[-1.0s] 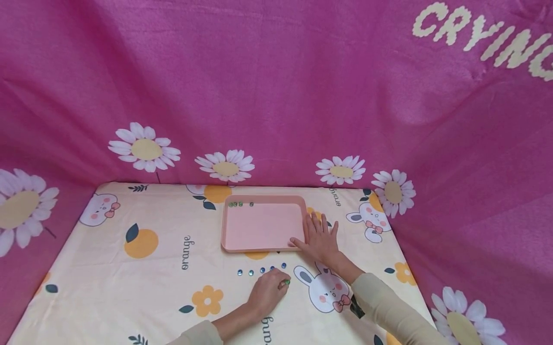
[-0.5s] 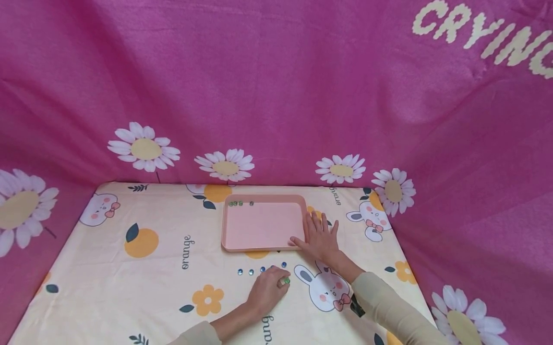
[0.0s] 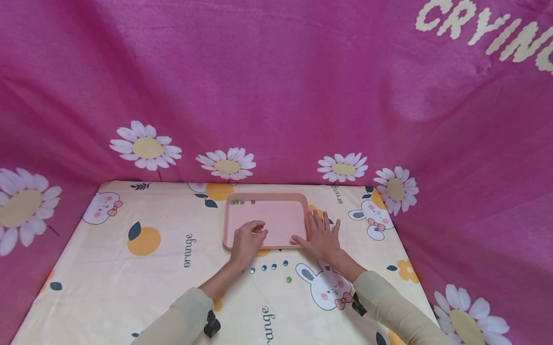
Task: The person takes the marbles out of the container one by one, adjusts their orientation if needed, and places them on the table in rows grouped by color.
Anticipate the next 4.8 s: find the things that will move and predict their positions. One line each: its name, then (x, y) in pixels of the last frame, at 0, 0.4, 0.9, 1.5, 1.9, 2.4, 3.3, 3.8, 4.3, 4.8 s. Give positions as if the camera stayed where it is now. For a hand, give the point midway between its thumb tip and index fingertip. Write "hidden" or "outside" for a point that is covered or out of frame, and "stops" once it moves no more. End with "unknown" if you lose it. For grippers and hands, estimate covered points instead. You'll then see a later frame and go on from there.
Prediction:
green glass marble: (253, 202) (253, 202) (253, 202) (250, 201) hidden hidden (268, 220) (280, 255) (282, 277) (282, 279)
left hand: (271, 225) (260, 206) (259, 203) (258, 199) (258, 199) (259, 199) (277, 216) (285, 253) (287, 273) (286, 275)

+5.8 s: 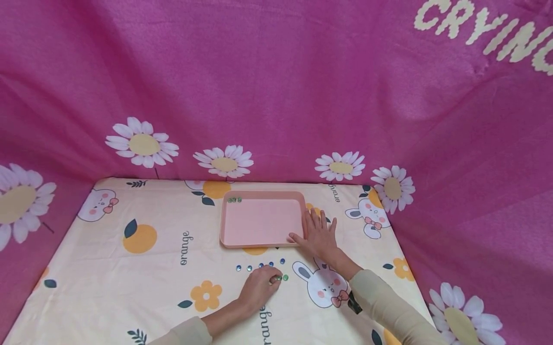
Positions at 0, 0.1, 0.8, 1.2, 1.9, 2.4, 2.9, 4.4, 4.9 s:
green glass marble: (239, 199) (239, 199) (239, 199) (239, 199) hidden hidden hidden (268, 254) (271, 276)
left hand: (285, 273) (285, 273) (271, 235) (254, 206) (249, 201) (247, 197) (245, 197) (274, 250) (276, 272)

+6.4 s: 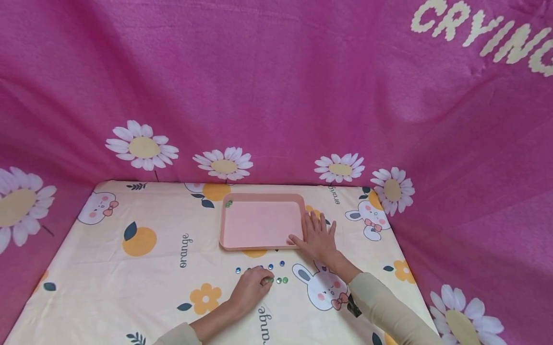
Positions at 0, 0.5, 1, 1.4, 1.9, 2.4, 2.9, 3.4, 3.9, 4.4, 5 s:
left hand: (277, 276) (275, 268) (256, 238) (243, 222) (238, 219) (236, 218) unknown

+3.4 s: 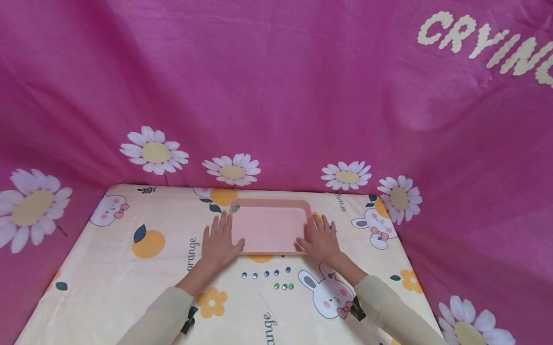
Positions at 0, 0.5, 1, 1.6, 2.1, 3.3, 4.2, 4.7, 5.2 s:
green glass marble: (238, 207) (238, 207) (238, 207) (238, 207) (238, 207) (238, 207) (248, 206) (265, 225) (268, 263)
right hand: (304, 224) (271, 214) (258, 212) (250, 207) (245, 204) (243, 203) (253, 203) (269, 223) (272, 259)

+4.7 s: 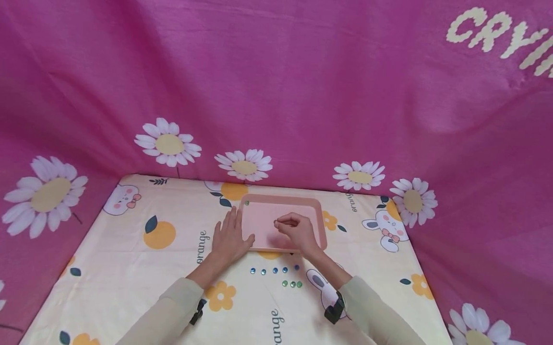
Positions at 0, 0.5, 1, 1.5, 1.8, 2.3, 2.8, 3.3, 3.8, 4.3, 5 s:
green glass marble: (276, 222) (278, 260) (277, 277) (277, 280) stops
right hand: (280, 221) (282, 256) (282, 272) (281, 276) (280, 277) (277, 277) (277, 276) (281, 242) (269, 213) (258, 202) (253, 201)

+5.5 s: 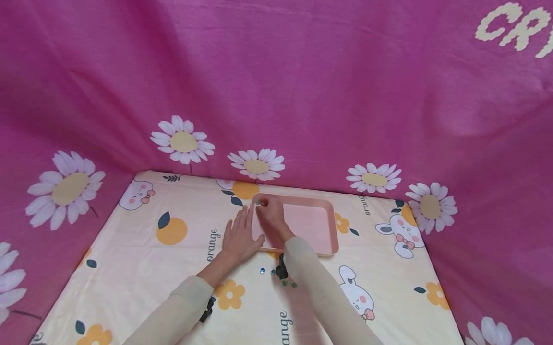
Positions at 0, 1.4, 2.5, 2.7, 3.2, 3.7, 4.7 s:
green glass marble: (258, 203) (270, 211) (270, 253) (270, 263) (266, 280) stops
right hand: (262, 202) (273, 211) (273, 250) (273, 261) (270, 275) stops

